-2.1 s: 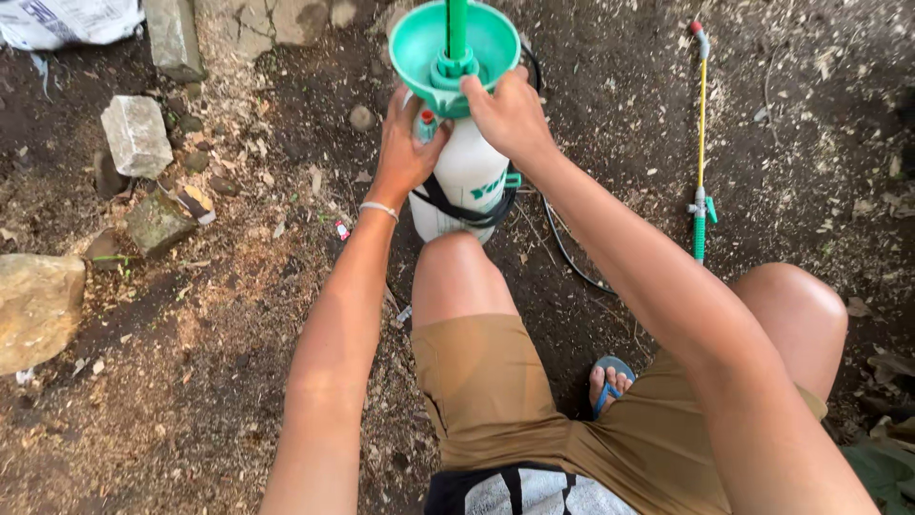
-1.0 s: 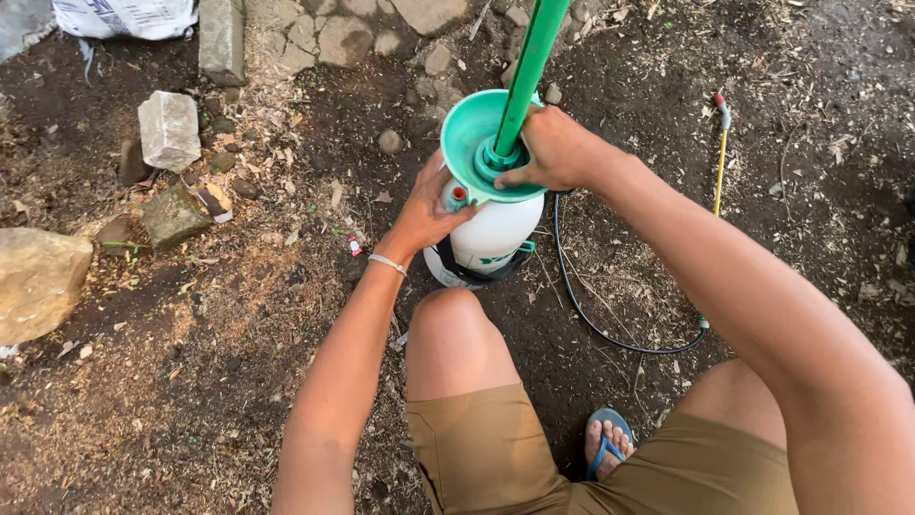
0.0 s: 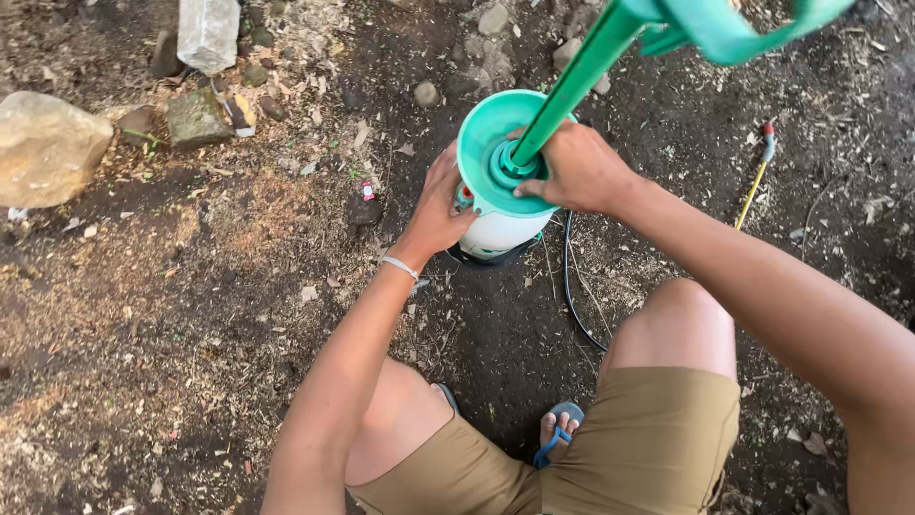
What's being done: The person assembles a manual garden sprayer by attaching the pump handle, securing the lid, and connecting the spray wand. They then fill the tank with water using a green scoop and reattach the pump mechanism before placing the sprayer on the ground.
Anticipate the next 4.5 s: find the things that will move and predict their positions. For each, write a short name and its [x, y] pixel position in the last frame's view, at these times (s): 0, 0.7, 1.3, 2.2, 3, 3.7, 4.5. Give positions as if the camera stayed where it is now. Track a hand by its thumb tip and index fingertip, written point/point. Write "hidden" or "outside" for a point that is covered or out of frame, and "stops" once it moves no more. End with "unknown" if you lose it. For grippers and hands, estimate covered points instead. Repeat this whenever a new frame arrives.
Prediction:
white sprayer tank: [500, 223] [488, 215] [480, 223] [477, 230] [476, 224] [477, 218] [467, 194]
green funnel lid with black pump cylinder: [515, 154] [489, 145] [469, 154] [464, 156] [467, 152] [471, 146] [455, 112]
green pump handle with plunger rod: [600, 54] [509, 43] [469, 74] [448, 86] [465, 72] [469, 53] [452, 60]
left hand: [480, 206]/[478, 150] [493, 186]/[488, 146] [493, 197]/[484, 161] [485, 191]/[476, 153] [478, 193]/[476, 150] [450, 161]/[452, 120] [470, 146]/[453, 94]
right hand: [519, 199]/[514, 138] [520, 108]/[535, 98] [512, 119]/[525, 121] [505, 124]/[517, 127] [510, 122]/[522, 122] [513, 114]/[526, 116] [491, 80]/[508, 80]

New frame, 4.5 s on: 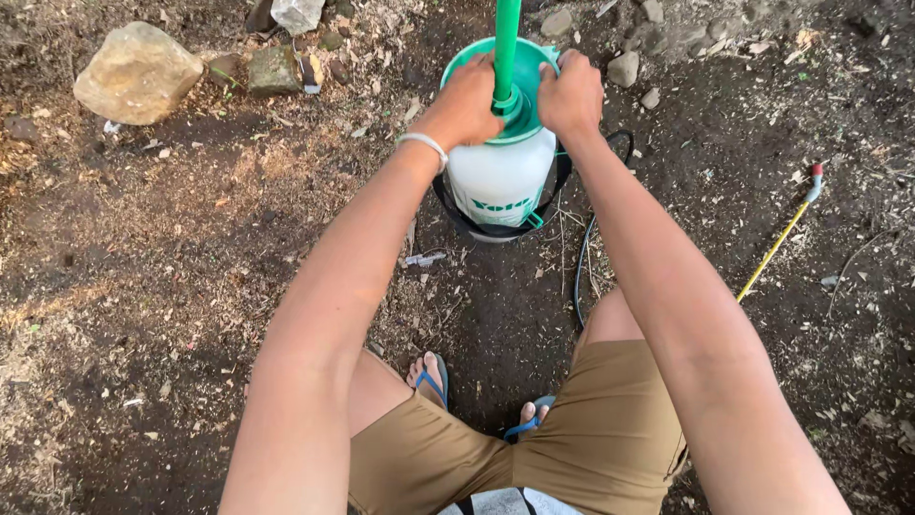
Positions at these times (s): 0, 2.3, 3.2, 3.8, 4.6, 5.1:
white sprayer tank: [500, 172] [508, 202] [490, 203] [489, 202] [489, 198] [477, 181]
green funnel lid with black pump cylinder: [503, 92] [525, 138] [526, 233] [514, 258] [548, 219] [545, 202]
green pump handle with plunger rod: [508, 36] hidden [439, 336] [448, 326] [472, 315] [472, 315]
right hand: [542, 65]/[558, 69] [570, 114]/[583, 122] [577, 202]/[590, 210] [564, 227]/[577, 233] [591, 192]/[607, 195] [525, 227]/[538, 182]

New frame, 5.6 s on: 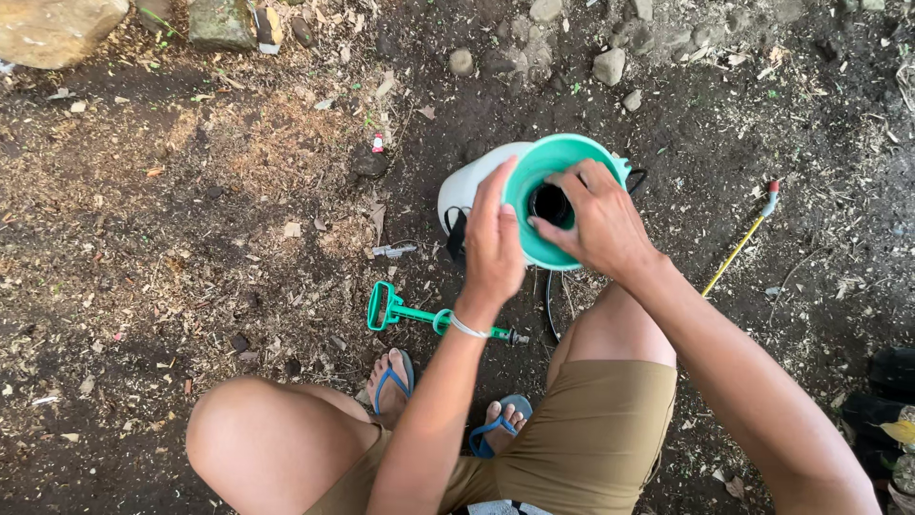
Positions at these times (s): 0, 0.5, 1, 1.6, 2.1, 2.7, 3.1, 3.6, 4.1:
white sprayer tank: [472, 193] [477, 175] [485, 169] [499, 197] [513, 211] [486, 273] [485, 270] [476, 270] [481, 263]
green funnel lid with black pump cylinder: [565, 200] [561, 145] [553, 140] [531, 132] [545, 150] [503, 213] [497, 215] [484, 213] [493, 203]
left hand: [505, 211]/[503, 165] [549, 205]/[505, 140] [539, 202]/[500, 159] [463, 90]/[478, 73] [510, 114]/[517, 111] [461, 191]/[483, 163] [473, 176]/[502, 155] [444, 207]/[456, 162] [450, 186]/[472, 148]
right hand: [538, 223]/[551, 182] [474, 180]/[514, 155] [485, 178]/[499, 164] [595, 135]/[598, 112] [597, 150]/[588, 135] [556, 191]/[546, 179] [554, 177]/[545, 169] [506, 152]/[502, 150] [522, 150]/[520, 151]

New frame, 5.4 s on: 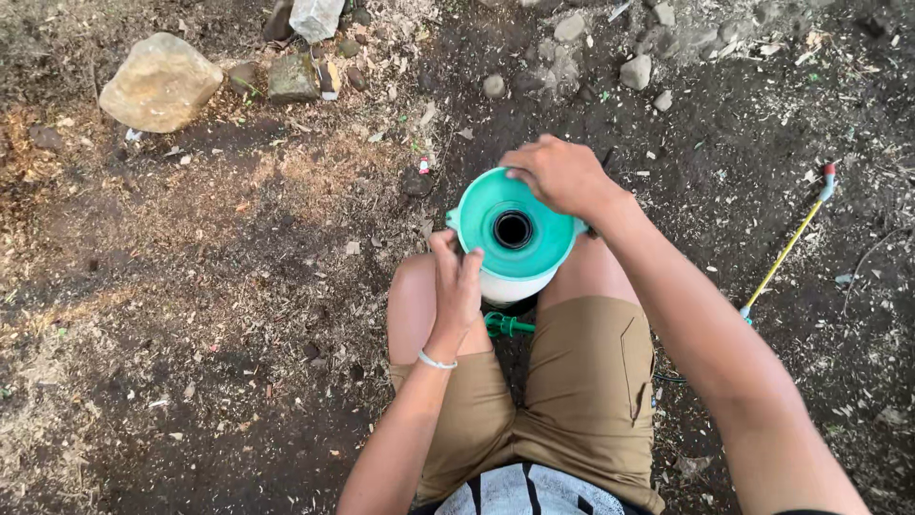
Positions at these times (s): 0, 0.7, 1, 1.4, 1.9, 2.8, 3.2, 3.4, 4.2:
white sprayer tank: [510, 279] [502, 271] [509, 273] [530, 253] [500, 224] [510, 214] [521, 220] [523, 220] [515, 218]
green funnel lid with black pump cylinder: [515, 225] [522, 226] [523, 219] [547, 201] [505, 148] [549, 132] [573, 140] [566, 144] [568, 129]
left hand: [476, 250]/[462, 231] [528, 309]/[489, 272] [497, 280]/[458, 240] [498, 248]/[488, 227] [461, 194]/[454, 173] [500, 152]/[501, 130] [520, 162]/[521, 140] [519, 160]/[519, 139] [507, 156]/[508, 137]
right hand: [513, 177]/[507, 169] [505, 186]/[487, 178] [526, 192]/[541, 149] [530, 165]/[507, 161] [556, 154]/[585, 140] [618, 160]/[600, 130] [632, 180]/[614, 160] [579, 172]/[581, 138] [649, 159]/[640, 108]

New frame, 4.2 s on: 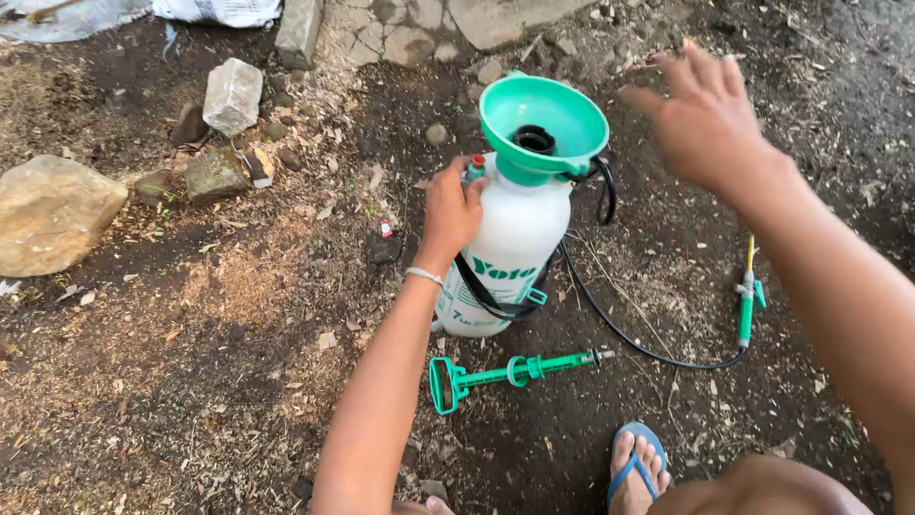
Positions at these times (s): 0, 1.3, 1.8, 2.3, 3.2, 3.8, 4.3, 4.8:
white sprayer tank: [508, 240] [510, 259] [508, 294] [493, 305] [505, 282] [515, 208] [526, 205] [529, 193]
green funnel lid with black pump cylinder: [542, 130] [653, 123] [729, 205] [771, 251] [722, 272] stops
left hand: [482, 179]/[477, 161] [482, 216]/[476, 204] [475, 294]/[470, 281] [458, 301]/[445, 273] [466, 260]/[461, 238] [467, 168]/[466, 156] [489, 157]/[481, 151] [473, 357]/[473, 332]
right hand: [632, 134]/[610, 88] [718, 165]/[729, 157] unknown

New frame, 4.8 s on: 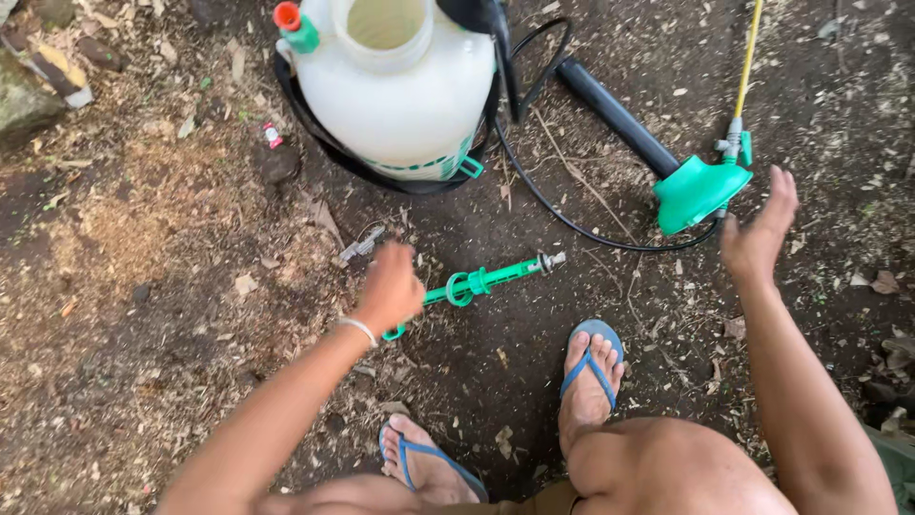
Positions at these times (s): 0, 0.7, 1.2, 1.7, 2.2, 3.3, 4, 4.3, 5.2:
green funnel lid with black pump cylinder: [683, 183] [699, 108] [657, 128] [613, 141] [596, 156] [602, 190] [574, 211] [386, 362] [390, 293]
green pump handle with plunger rod: [455, 290] [461, 288] [481, 278] [514, 253] [523, 258] [563, 280] [781, 4] outside hidden
left hand: [409, 274]/[404, 244] [450, 295]/[452, 277] [477, 292]/[468, 285] [511, 262]/[503, 256] [531, 249]/[534, 258] [570, 232]/[581, 249] [553, 241]/[551, 173] [517, 257]/[511, 201] [482, 251]/[463, 172]
right hand: [738, 222]/[768, 180] [713, 94]/[720, 97] [680, 124]/[684, 107] [634, 145]/[636, 127] [618, 166]/[617, 144] [627, 176]/[623, 161] [622, 145]/[610, 137] [569, 241]/[587, 105] [505, 283]/[474, 121]

